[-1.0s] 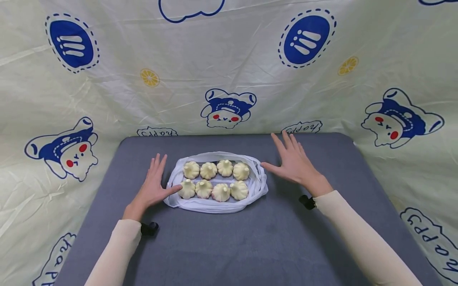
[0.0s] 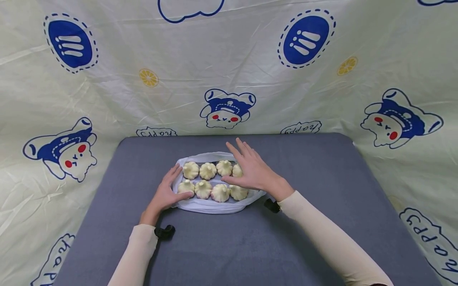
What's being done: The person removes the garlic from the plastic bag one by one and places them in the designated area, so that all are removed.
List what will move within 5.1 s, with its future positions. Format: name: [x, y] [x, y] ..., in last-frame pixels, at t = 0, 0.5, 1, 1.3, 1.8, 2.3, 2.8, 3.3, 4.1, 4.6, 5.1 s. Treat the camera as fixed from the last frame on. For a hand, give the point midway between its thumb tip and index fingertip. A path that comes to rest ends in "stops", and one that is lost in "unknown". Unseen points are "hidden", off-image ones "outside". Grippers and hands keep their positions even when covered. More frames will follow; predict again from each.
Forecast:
white garlic bulb: [186, 188] [186, 188] [186, 188] [186, 188] [186, 188] [185, 189] [185, 189] [185, 188] [190, 175] [217, 162] [246, 154]

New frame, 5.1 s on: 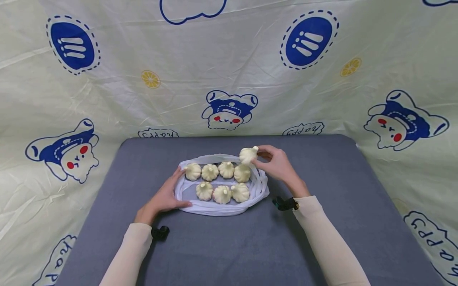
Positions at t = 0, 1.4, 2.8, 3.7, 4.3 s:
white garlic bulb: [248, 156] [278, 159] [273, 165] stops
right hand: [261, 155] [291, 157] [286, 163] [284, 162] [285, 157]

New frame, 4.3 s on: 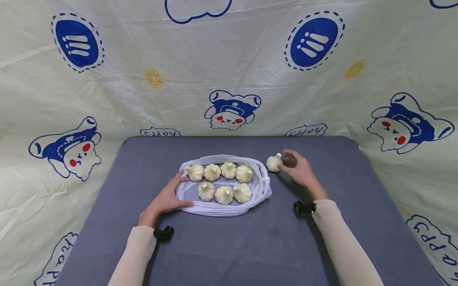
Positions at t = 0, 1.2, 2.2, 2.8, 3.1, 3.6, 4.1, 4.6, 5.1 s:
white garlic bulb: [195, 172] [195, 172] [195, 172] [195, 172] [195, 172] [194, 172] [194, 172] [194, 170] [196, 160]
right hand: [288, 158] [245, 149] [210, 163] [202, 166] [201, 167] [202, 170] [205, 168] [205, 167] [207, 159]

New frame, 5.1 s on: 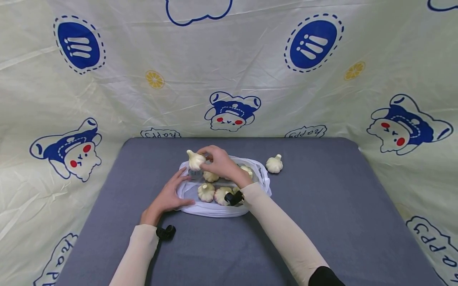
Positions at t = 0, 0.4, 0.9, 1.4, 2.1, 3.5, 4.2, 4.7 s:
white garlic bulb: [196, 161] [205, 155] [218, 157] [236, 161] [261, 159] [292, 163] stops
right hand: [208, 160] [217, 154] [230, 157] [248, 161] [273, 160] [302, 164] stops

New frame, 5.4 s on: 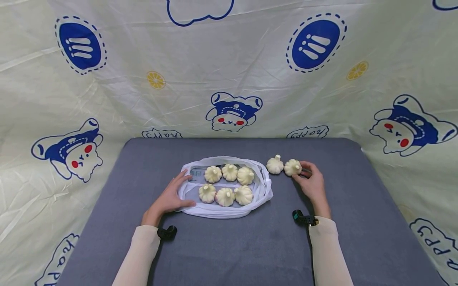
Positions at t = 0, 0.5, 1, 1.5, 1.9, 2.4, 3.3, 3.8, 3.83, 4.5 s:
right hand: [304, 168] [304, 167] [306, 167] [304, 163] [288, 161] [261, 161] [221, 183] [216, 190] [215, 191] [208, 189]

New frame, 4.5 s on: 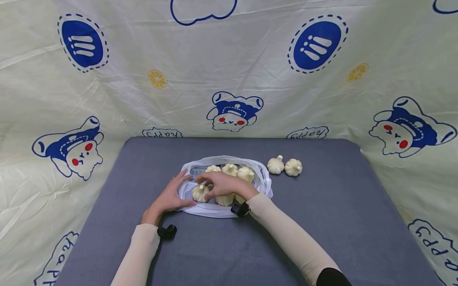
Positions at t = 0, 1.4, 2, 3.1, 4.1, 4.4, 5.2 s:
white garlic bulb: [201, 193] [201, 196] [201, 197] [209, 183] [238, 176] [251, 171] [285, 164]
right hand: [208, 189] [212, 192] [210, 193] [221, 181] [252, 175] [265, 171] [298, 166]

